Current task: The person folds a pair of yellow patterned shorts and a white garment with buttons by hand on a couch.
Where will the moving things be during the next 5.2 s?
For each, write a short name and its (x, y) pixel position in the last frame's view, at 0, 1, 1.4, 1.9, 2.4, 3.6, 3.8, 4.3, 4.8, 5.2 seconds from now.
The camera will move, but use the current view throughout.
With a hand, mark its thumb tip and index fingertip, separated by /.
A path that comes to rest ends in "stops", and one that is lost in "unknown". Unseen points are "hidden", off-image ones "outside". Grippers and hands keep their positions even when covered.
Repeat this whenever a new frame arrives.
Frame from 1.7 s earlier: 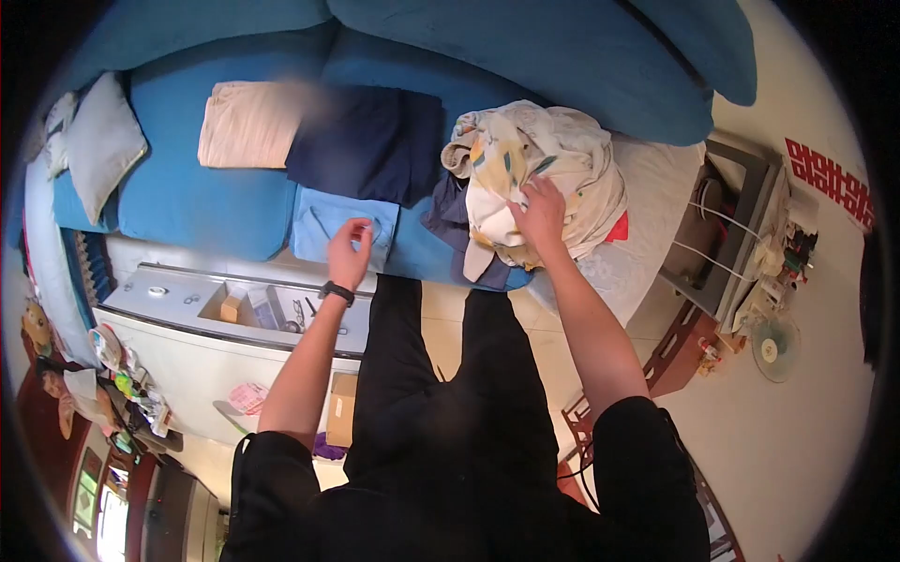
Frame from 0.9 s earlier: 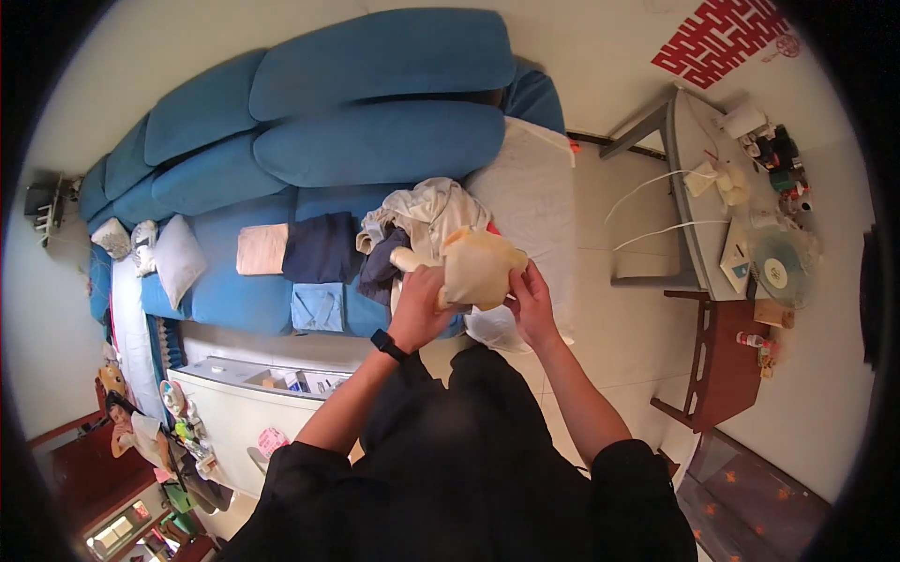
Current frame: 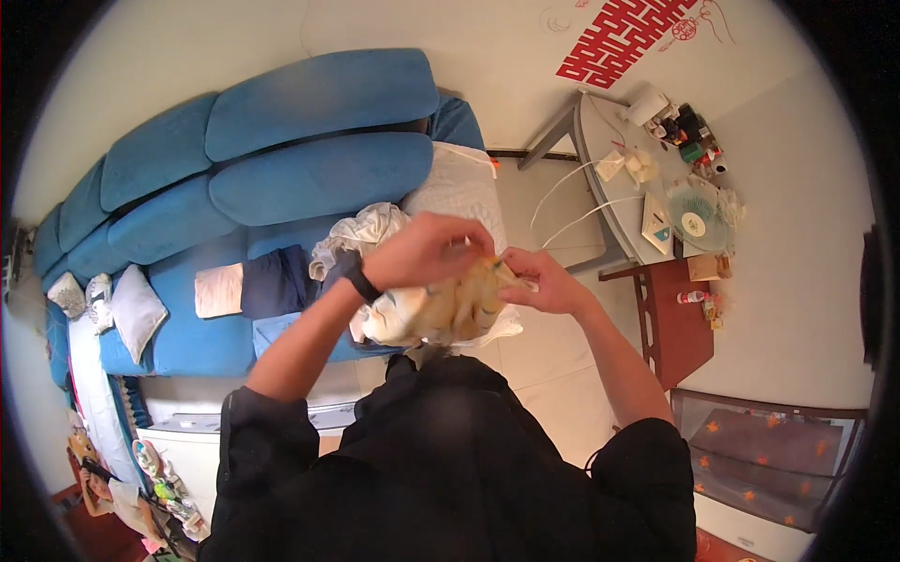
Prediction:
yellow patterned shorts: (443, 306) (531, 255) (526, 281) (512, 285) (512, 266) (491, 277) (496, 300) (507, 313) (522, 337) (516, 303)
left hand: (476, 257)/(485, 251) (450, 211)/(450, 211) (478, 250)/(492, 246) (416, 234)/(418, 229) (413, 210)/(414, 205) (405, 217)/(417, 228) (445, 255)/(447, 261) (507, 335)/(512, 316) (480, 321)/(481, 301) (505, 271)/(498, 258)
right hand: (504, 296)/(498, 278) (597, 248)/(600, 242) (603, 256)/(605, 255) (603, 248)/(612, 243) (605, 230)/(611, 214) (574, 245)/(557, 248) (543, 269)/(525, 269) (517, 320)/(517, 298) (558, 319)/(553, 300) (570, 268)/(563, 250)

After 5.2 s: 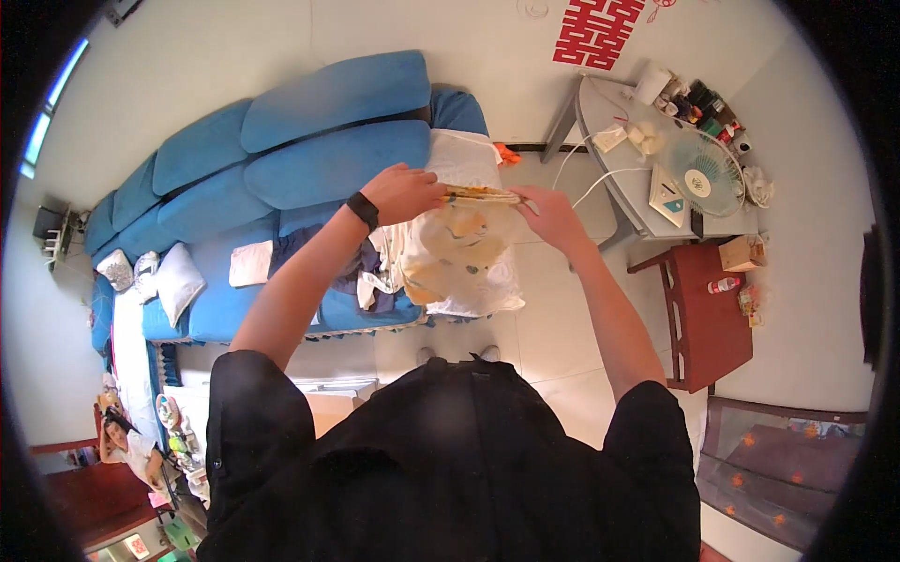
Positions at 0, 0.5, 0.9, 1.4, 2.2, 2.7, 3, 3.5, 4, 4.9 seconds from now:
yellow patterned shorts: (461, 239) (460, 206) (462, 221) (473, 219) (476, 213) (459, 132) (458, 121) (465, 237) (465, 243) (463, 233)
left hand: (444, 206)/(439, 195) (436, 192)/(422, 182) (437, 185)/(427, 177) (445, 168)/(435, 153) (448, 186)/(442, 171) (441, 99)/(434, 92) (439, 143)/(436, 133) (447, 306)/(450, 302) (428, 228)/(426, 230) (430, 182)/(427, 187)
right hand: (517, 205)/(509, 189) (505, 181)/(497, 163) (509, 181)/(503, 164) (524, 167)/(517, 152) (527, 173)/(519, 156) (501, 96)/(498, 85) (510, 138)/(502, 122) (497, 303)/(492, 295) (490, 230)/(489, 230) (482, 178)/(487, 182)

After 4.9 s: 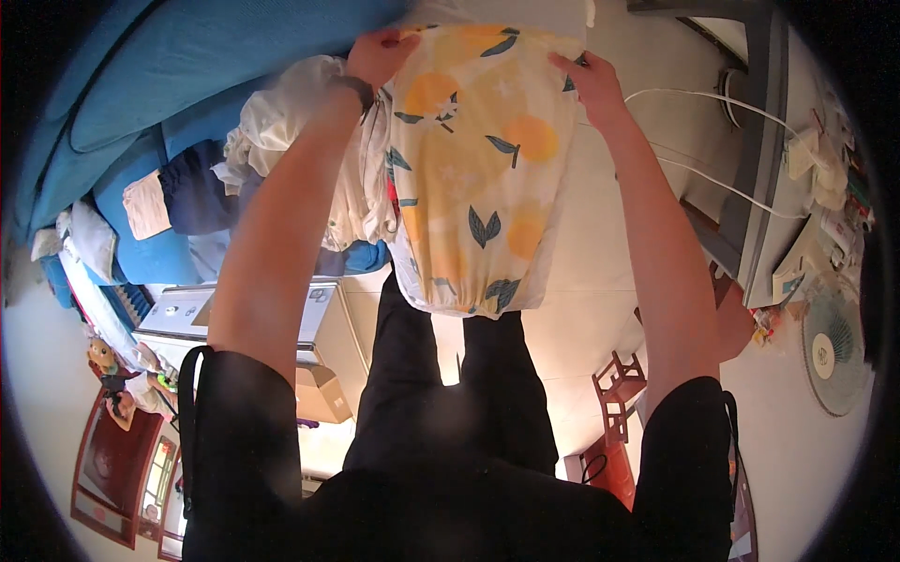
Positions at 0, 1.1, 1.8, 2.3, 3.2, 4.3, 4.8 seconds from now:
yellow patterned shorts: (475, 169) (487, 167) (477, 165) (488, 176) (482, 156) (480, 154) (496, 153)
left hand: (416, 38)/(411, 42) (418, 88)/(424, 81) (435, 65)/(431, 52) (463, 122)/(467, 106) (424, 106)/(436, 83) (432, 49)/(419, 46) (419, 39)/(414, 9)
right hand: (548, 58)/(553, 65) (586, 90)/(584, 80) (549, 55)/(537, 49) (569, 86)/(563, 67) (565, 83)/(561, 53) (544, 47)/(555, 22) (598, 67)/(600, 54)

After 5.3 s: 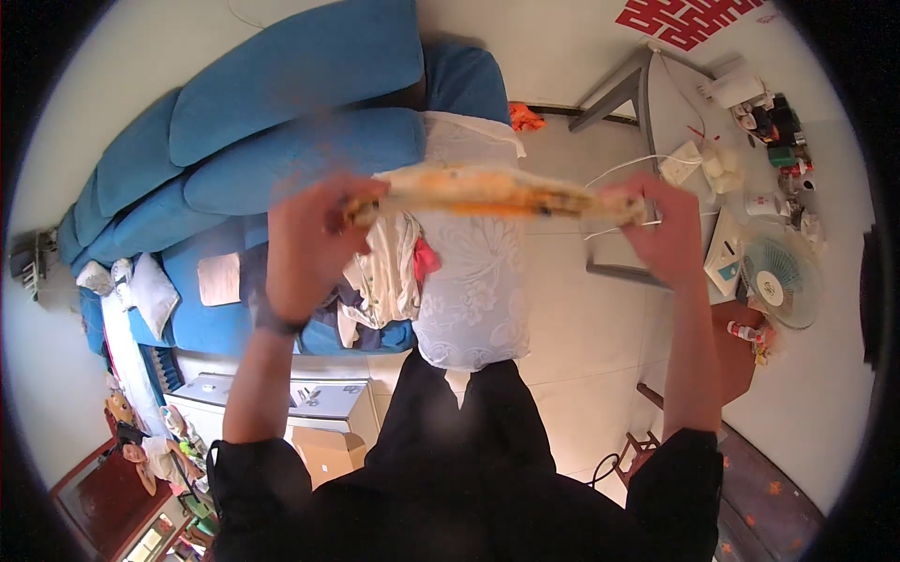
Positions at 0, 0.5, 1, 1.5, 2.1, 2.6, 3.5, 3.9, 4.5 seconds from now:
yellow patterned shorts: (485, 192) (471, 283) (467, 298) (467, 274) (466, 263) (469, 291) (477, 276) (476, 281) (375, 350)
left hand: (368, 221)/(374, 196) (429, 369)/(432, 362) (426, 358)/(426, 354) (429, 244)/(425, 234) (438, 252)/(432, 238) (437, 333)/(444, 320) (442, 263)/(434, 247) (460, 276)/(444, 267) (340, 354)/(333, 344)
right hand: (617, 216)/(611, 194) (529, 372)/(522, 365) (512, 353)/(512, 349) (504, 241)/(510, 232) (502, 252)/(504, 242) (510, 336)/(502, 328) (506, 270)/(517, 260) (504, 270)/(514, 263) (410, 325)/(413, 319)

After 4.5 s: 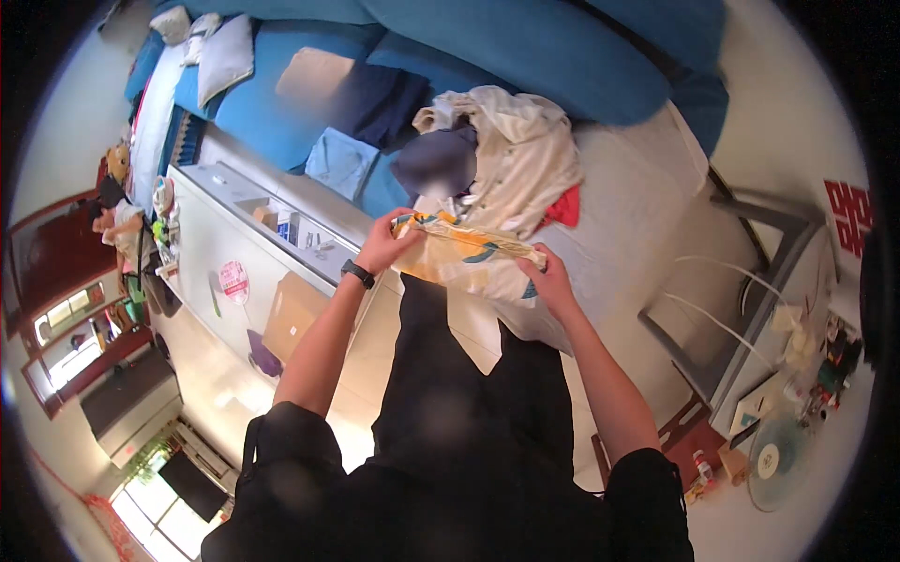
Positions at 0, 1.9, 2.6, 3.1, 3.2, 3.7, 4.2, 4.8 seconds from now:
yellow patterned shorts: (467, 257) (291, 124) stops
white garment with buttons: (523, 157) (528, 158) (559, 209) (570, 388) (563, 422) (568, 543) outside (550, 560)
left hand: (423, 234)/(420, 218) (443, 151)/(447, 147) (555, 306)/(571, 287) (534, 486)/(565, 466) (521, 485)/(547, 460) (539, 490)/(562, 449) (546, 517)/(550, 519) outside/(629, 544)
right hand: (519, 259)/(522, 255) (559, 154)/(572, 153) (587, 301)/(582, 300) (657, 409)/(663, 374) (630, 462)/(657, 436) outside outside outside

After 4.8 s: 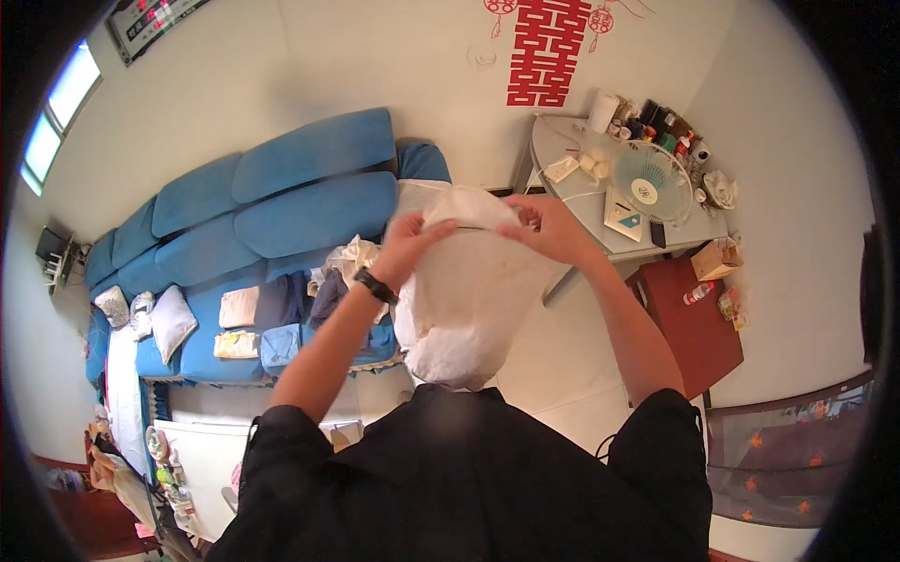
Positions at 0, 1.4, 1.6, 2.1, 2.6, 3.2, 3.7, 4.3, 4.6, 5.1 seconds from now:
white garment with buttons: (464, 288) (436, 294) (425, 313) (409, 315) (402, 286) (413, 332) (415, 320) (420, 308) (399, 304) (396, 302)
left hand: (454, 229)/(458, 226) (335, 327)/(347, 319) (328, 327)/(337, 319) (361, 241)/(373, 226) (398, 342)/(434, 309) (399, 262)/(415, 241) (501, 392)/(530, 357) (402, 259)/(418, 237) (371, 242)/(374, 235) (381, 259)/(387, 248)
right hand: (506, 226)/(504, 216) (563, 285)/(545, 265) (556, 302)/(535, 285) (443, 289)/(444, 266) (504, 269)/(508, 264) (448, 366)/(435, 365) (395, 311)/(387, 296) (441, 279)/(438, 256) (449, 339)/(441, 320) (542, 254)/(545, 229)

